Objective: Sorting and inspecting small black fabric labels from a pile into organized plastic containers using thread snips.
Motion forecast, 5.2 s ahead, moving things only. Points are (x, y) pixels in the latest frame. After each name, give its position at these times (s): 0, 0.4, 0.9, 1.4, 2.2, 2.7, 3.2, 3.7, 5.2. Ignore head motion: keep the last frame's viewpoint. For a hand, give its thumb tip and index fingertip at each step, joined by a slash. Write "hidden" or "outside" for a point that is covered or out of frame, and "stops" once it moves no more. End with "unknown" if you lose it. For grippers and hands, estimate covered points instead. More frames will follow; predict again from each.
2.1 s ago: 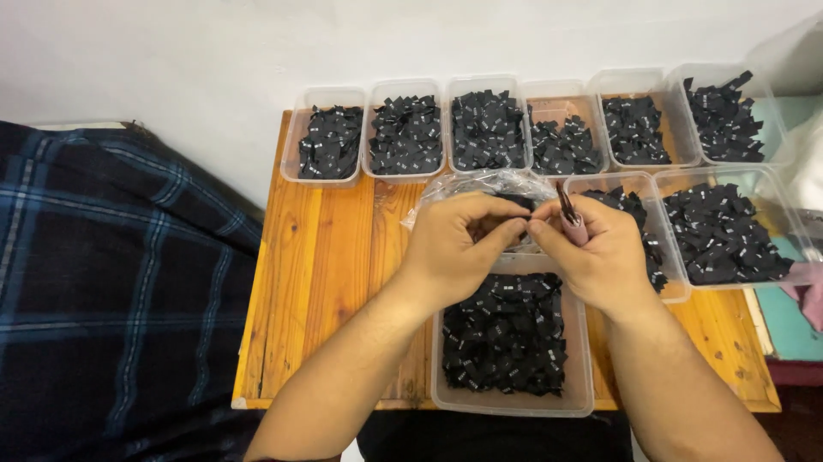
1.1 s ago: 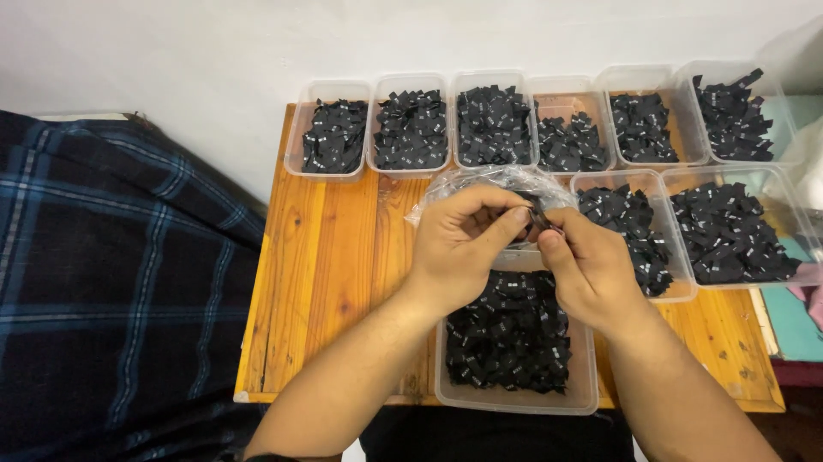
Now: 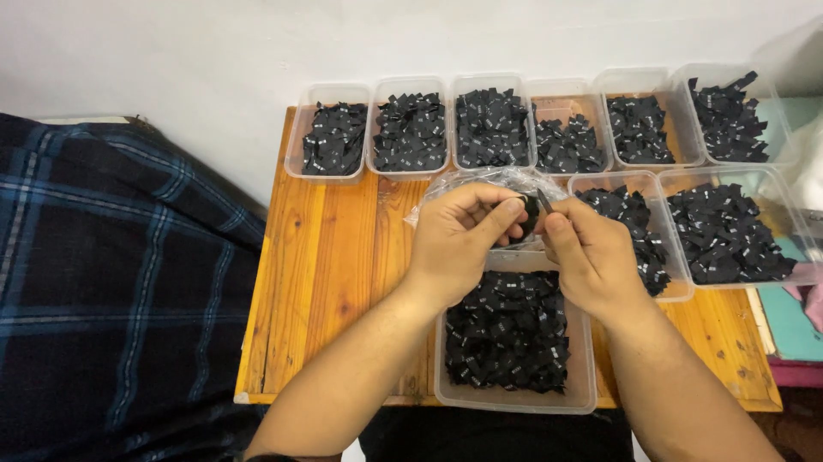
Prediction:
pink-handled thread snips: (550, 213) (539, 222) (539, 222) (539, 221) (539, 222) (538, 224) (542, 222) (587, 222) (637, 203)
small black fabric label: (525, 198) (518, 197) (519, 196) (521, 199) (522, 200) (524, 203) (525, 202) (541, 223) hidden
left hand: (518, 203)/(521, 199) (512, 199)/(518, 196) (514, 200)/(518, 196) (515, 202)/(518, 197) (516, 203)/(519, 199) (517, 205)/(521, 200) (521, 206)/(524, 198) (541, 228)/(548, 203) (504, 208)/(519, 198)
right hand: (557, 207)/(535, 234) (544, 216)/(531, 239) (543, 218)/(531, 241) (549, 220)/(532, 243) (545, 220)/(532, 242) (546, 220)/(533, 242) (550, 216)/(533, 239) (552, 225)/(555, 217) (620, 192)/(589, 185)

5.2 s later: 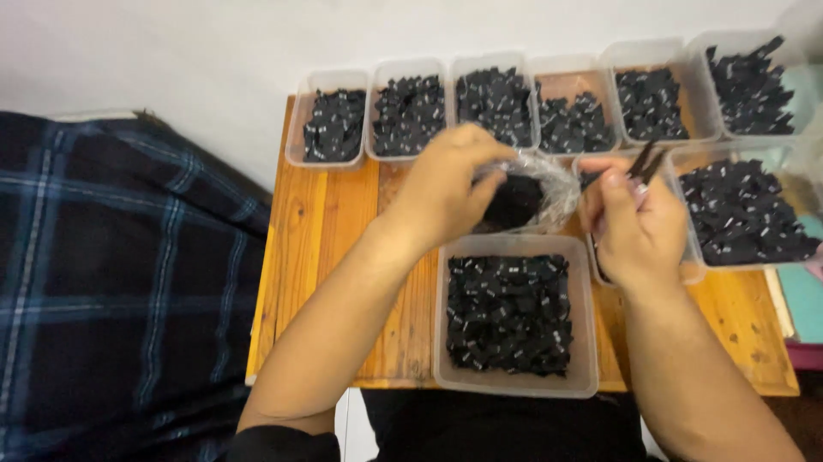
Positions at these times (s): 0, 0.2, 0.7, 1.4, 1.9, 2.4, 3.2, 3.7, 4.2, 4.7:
pink-handled thread snips: (639, 178) (634, 194) (634, 201) (628, 203) (599, 228) (556, 261) (566, 259) (577, 248) (578, 252) (564, 263)
small black fabric label: hidden hidden hidden hidden hidden (517, 258) (529, 255) (541, 242) (547, 240) (535, 252)
small black fabric label: hidden hidden hidden hidden hidden hidden hidden (518, 247) (512, 262) (497, 267)
left hand: (501, 187)/(516, 177) (460, 252)/(470, 266) (453, 279)/(461, 286) (445, 282)/(452, 280) (492, 264)/(495, 269) (503, 256)/(510, 247) (503, 248)/(504, 237) (522, 253)/(522, 240) (516, 277)/(507, 269) (526, 289)/(530, 244)
right hand: (621, 168)/(589, 161) (618, 178)/(596, 156) (618, 187)/(589, 161) (610, 188)/(582, 168) (552, 237)/(536, 220) (514, 270)/(517, 258) (529, 266)/(545, 280) (534, 257)/(542, 258) (535, 258)/(543, 268) (517, 263)/(535, 288)

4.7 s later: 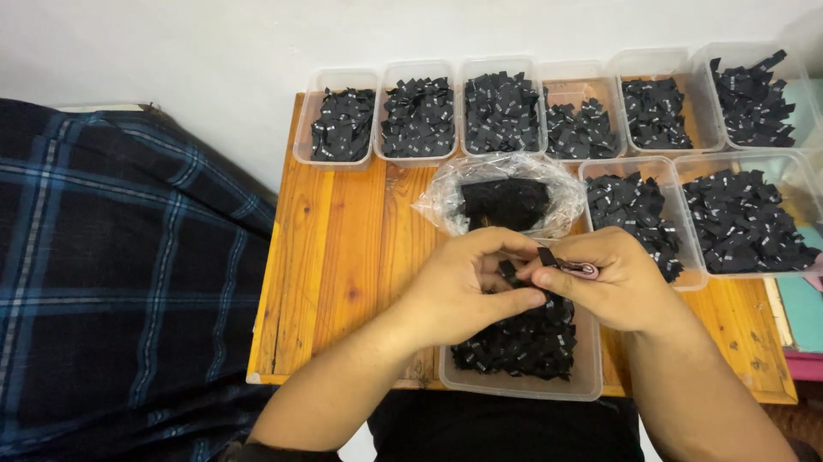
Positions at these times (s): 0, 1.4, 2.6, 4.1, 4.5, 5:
pink-handled thread snips: (576, 268) (586, 246) (550, 240) (552, 242) (571, 219) (556, 205)
small black fabric label: (547, 257) (520, 249) (509, 225) (511, 226) (506, 213) (507, 213)
left hand: (537, 293)/(541, 249) (522, 260)/(522, 227) (504, 227)/(508, 218) (505, 229)/(511, 217) (502, 225)/(510, 205) (503, 219)/(506, 202)
right hand: (529, 267)/(546, 292) (536, 256)/(534, 248) (545, 246)/(535, 240) (546, 235)/(537, 234) (543, 226)/(539, 212) (524, 206)/(523, 200)

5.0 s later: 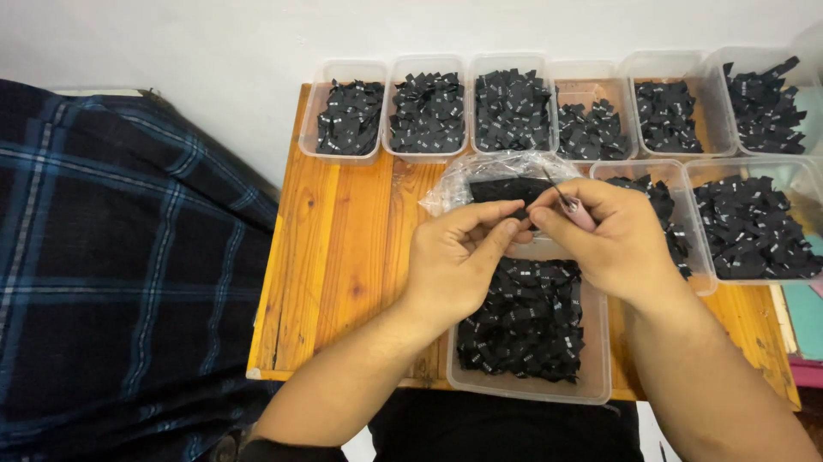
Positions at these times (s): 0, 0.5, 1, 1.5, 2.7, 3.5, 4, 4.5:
pink-handled thread snips: (572, 208) (567, 217) (539, 236) (538, 239) (532, 241) (529, 238) (565, 222) (583, 219)
left hand: (517, 221)/(522, 203) (510, 211)/(509, 200) (508, 220)/(511, 212) (513, 226)/(517, 218) (517, 227)/(520, 224) (513, 223)/(515, 223) (500, 217)/(513, 211) (511, 241)/(527, 218)
right hand: (539, 208)/(538, 202) (547, 217)/(538, 207) (539, 242)/(528, 239) (537, 247)/(525, 243) (538, 246)/(524, 251) (533, 239)/(523, 253) (561, 223)/(544, 226) (546, 225)/(544, 212)

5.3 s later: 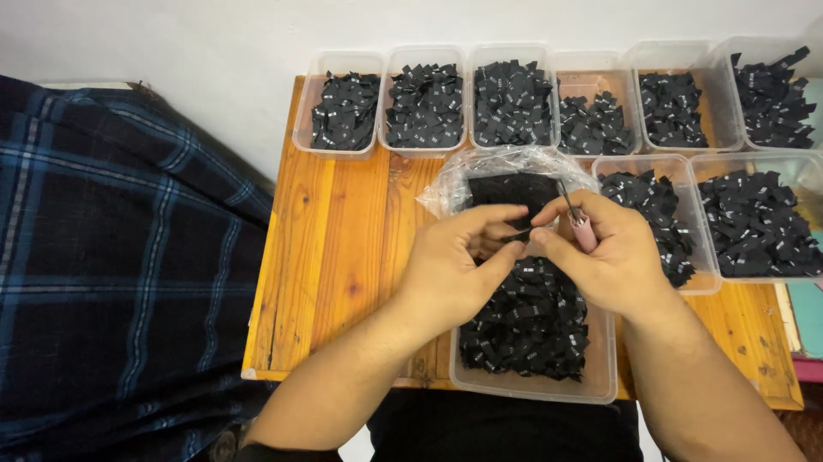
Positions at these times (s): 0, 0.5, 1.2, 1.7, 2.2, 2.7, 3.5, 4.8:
pink-handled thread snips: (577, 221) (572, 232) (564, 232) (578, 221) (550, 231) (538, 241) (536, 243) (563, 222)
small black fabric label: (522, 234) (518, 236) (518, 250) (527, 237) (510, 216) (508, 229) (510, 231) (511, 219)
left hand: (520, 247)/(522, 209) (516, 247)/(517, 195) (513, 237)/(504, 180) (529, 248)/(527, 213) (508, 224)/(508, 216) (511, 232)/(509, 226) (512, 233)/(512, 228) (503, 222)/(513, 226)
right hand: (540, 233)/(542, 222) (536, 239)/(536, 226) (535, 244)/(533, 234) (535, 232)/(537, 224) (548, 236)/(525, 229) (542, 251)/(529, 247) (545, 249)/(533, 252) (573, 219)/(553, 234)

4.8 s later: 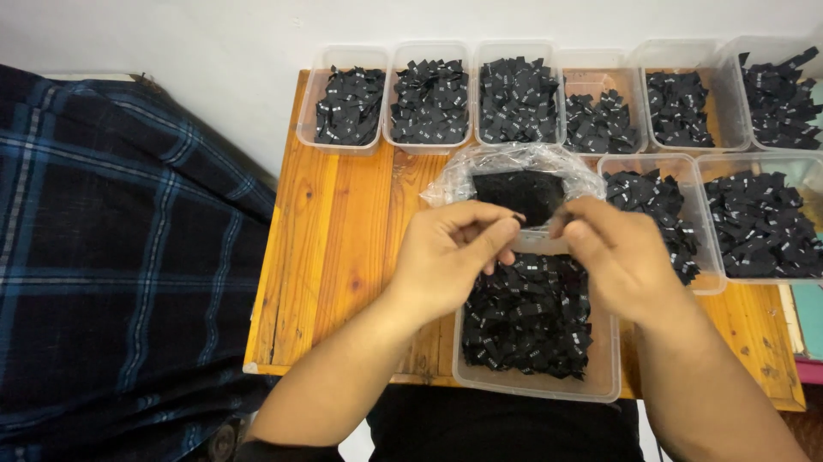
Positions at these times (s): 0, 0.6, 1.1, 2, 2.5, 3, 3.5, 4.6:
pink-handled thread snips: (570, 221) (592, 217) (609, 207) (611, 209) (609, 210) (613, 211) (631, 193) (613, 246)
small black fabric label: (518, 217) (524, 221) (435, 127) hidden hidden hidden hidden hidden
left hand: (510, 220)/(519, 223) (523, 236)/(527, 222) (434, 136)/(437, 127) (442, 136)/(450, 139) (440, 116)/(447, 108) (446, 135)/(463, 121) (516, 286)/(515, 298) (542, 255)/(541, 262)
right hand: (580, 217)/(560, 233) (562, 224)/(560, 220) (578, 209)/(574, 205) (580, 207)/(579, 202) (582, 207)/(580, 204) (589, 198)/(582, 193) (610, 184)/(587, 180) (556, 259)/(563, 243)

